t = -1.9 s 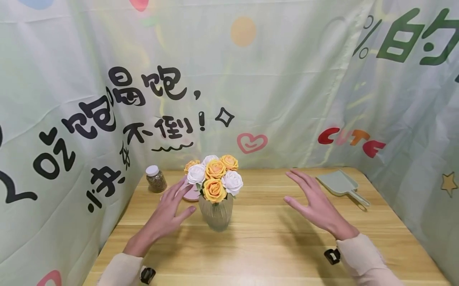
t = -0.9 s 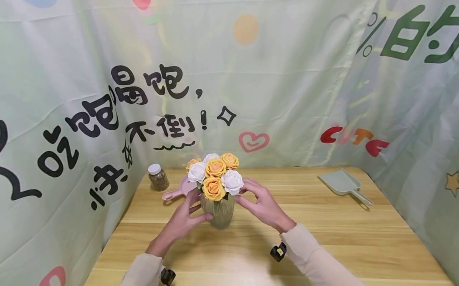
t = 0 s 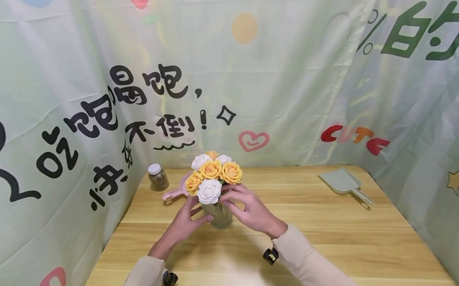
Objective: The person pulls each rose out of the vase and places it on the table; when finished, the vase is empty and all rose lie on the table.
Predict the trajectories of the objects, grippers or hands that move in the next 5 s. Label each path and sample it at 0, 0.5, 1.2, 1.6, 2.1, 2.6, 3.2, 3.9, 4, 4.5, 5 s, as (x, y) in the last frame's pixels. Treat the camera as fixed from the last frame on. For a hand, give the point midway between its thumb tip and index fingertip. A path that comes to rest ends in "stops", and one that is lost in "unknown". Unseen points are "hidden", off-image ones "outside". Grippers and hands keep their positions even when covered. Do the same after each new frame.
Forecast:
orange rose: (232, 173) (233, 167) (232, 160) (228, 161) (245, 149) (247, 149) (278, 122) (339, 122) (346, 133) (345, 182) (343, 205)
right hand: (226, 204) (233, 189) (237, 179) (230, 184) (243, 165) (241, 163) (267, 137) (338, 143) (348, 155) (356, 199) (352, 218)

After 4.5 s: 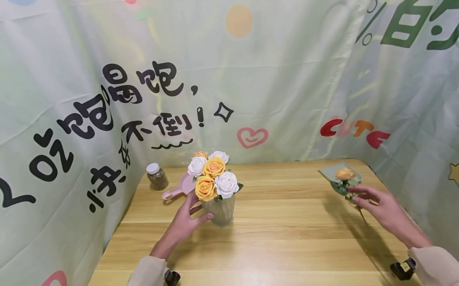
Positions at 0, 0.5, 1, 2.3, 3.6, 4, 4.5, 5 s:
orange rose: (345, 176) (343, 200) stops
white rose: (226, 184) (226, 184) (226, 184) (226, 184) (226, 184) (212, 190) (212, 187) (243, 148)
right hand: (356, 193) (352, 212) (354, 212) (350, 213) (232, 197) (227, 204) (222, 199) (238, 169)

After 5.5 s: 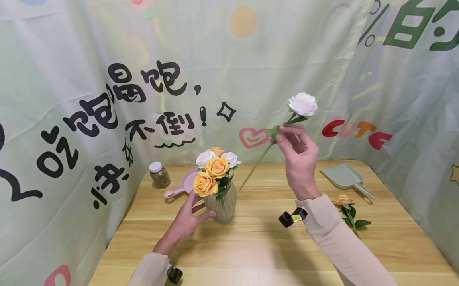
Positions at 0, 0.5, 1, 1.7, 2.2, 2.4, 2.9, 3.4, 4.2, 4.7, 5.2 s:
white rose: (301, 106) (313, 119) (315, 158) (313, 194) stops
white rose: (230, 160) (230, 160) (230, 160) (230, 160) (230, 160) (230, 160) (230, 160) (230, 160) (233, 159) (237, 146) (252, 129)
right hand: (281, 134) (308, 147) (323, 181) (320, 214) (320, 221) (322, 217) (316, 191) (266, 170) (233, 177) (235, 165) (251, 146)

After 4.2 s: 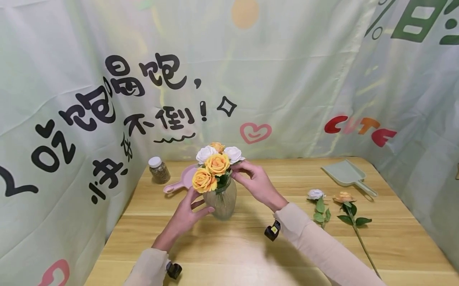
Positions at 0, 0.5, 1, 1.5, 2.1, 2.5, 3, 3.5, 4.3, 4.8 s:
white rose: (233, 155) (237, 142) (254, 124) (301, 100) (299, 152) (294, 182) (289, 196) stops
orange rose: (217, 164) (217, 164) (217, 164) (217, 164) (217, 164) (217, 164) (217, 164) (217, 164) (217, 164) (211, 176)
right hand: (233, 173) (235, 161) (252, 142) (293, 119) (302, 168) (297, 198) (292, 214) (293, 196) (235, 178) (219, 183)

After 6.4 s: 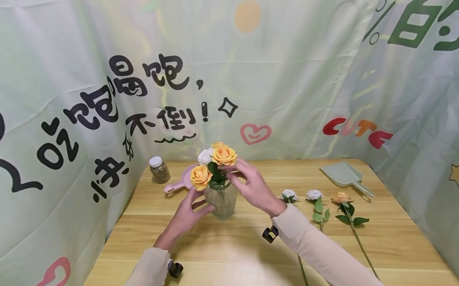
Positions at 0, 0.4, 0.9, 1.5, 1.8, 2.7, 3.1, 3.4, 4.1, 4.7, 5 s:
orange rose: (224, 156) (241, 136) (282, 107) (282, 143) (264, 174) (260, 193) (256, 197) stops
ribbed glass vase: (222, 200) (222, 200) (222, 200) (222, 200) (222, 200) (222, 200) (222, 200) (222, 200) (224, 199) (234, 202) (235, 203)
left hand: (213, 194) (213, 195) (213, 195) (213, 196) (213, 195) (213, 195) (213, 195) (213, 196) (215, 196) (225, 198) (219, 192)
right hand: (226, 172) (238, 154) (271, 126) (283, 159) (270, 188) (264, 207) (261, 188) (242, 183) (233, 185) (245, 189) (244, 188)

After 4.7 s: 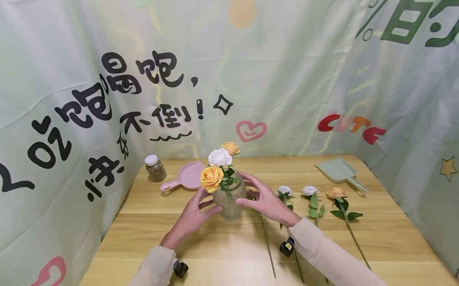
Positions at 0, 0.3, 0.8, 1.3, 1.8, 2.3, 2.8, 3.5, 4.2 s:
orange rose: (212, 178) (212, 178) (213, 178) (204, 169) (184, 152) (126, 123) (167, 153) (198, 197) (198, 196)
left hand: (221, 195) (215, 189) (223, 190) (216, 183) (201, 166) (156, 138) (177, 172) (204, 212) (199, 210)

